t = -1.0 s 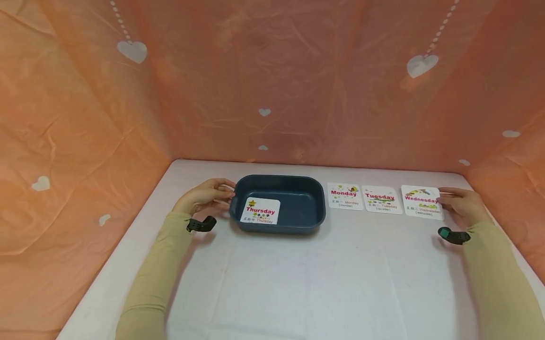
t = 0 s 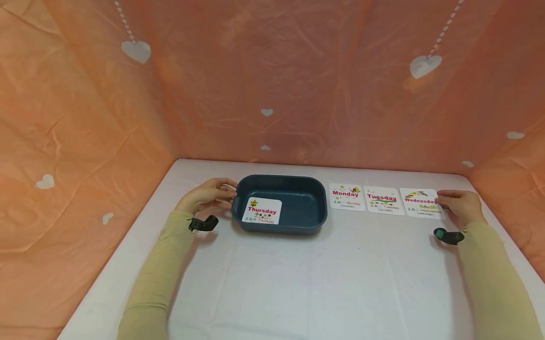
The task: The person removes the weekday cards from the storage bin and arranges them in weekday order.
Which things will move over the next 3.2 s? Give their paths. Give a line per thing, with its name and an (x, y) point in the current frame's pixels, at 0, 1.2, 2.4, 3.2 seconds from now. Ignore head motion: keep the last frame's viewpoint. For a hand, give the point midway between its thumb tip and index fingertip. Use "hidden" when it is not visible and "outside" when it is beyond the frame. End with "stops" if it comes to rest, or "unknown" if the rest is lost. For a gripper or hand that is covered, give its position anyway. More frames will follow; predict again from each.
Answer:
right hand: (433, 196) (433, 196) (422, 186) (379, 180)

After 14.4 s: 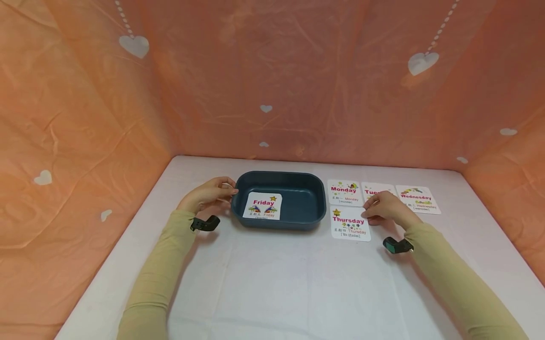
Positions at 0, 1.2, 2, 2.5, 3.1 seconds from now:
right hand: (360, 214) (359, 213) (349, 190) (334, 181) (309, 181)

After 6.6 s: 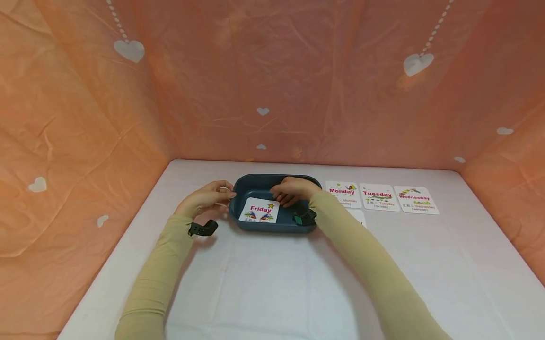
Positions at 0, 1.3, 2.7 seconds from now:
Friday flashcard: (260, 211) (263, 205) (275, 195)
right hand: (269, 195) (273, 195) (285, 184)

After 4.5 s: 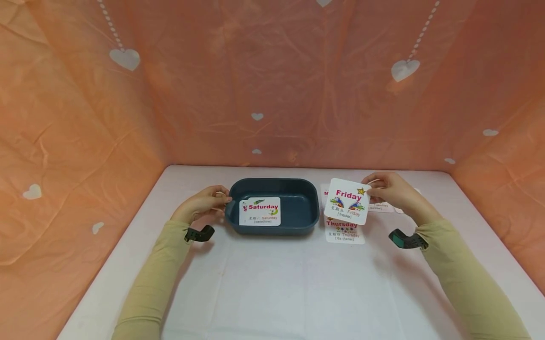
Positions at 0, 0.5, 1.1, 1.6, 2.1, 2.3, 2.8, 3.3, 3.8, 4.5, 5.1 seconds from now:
Friday flashcard: hidden (371, 216) (385, 225) (384, 228) stops

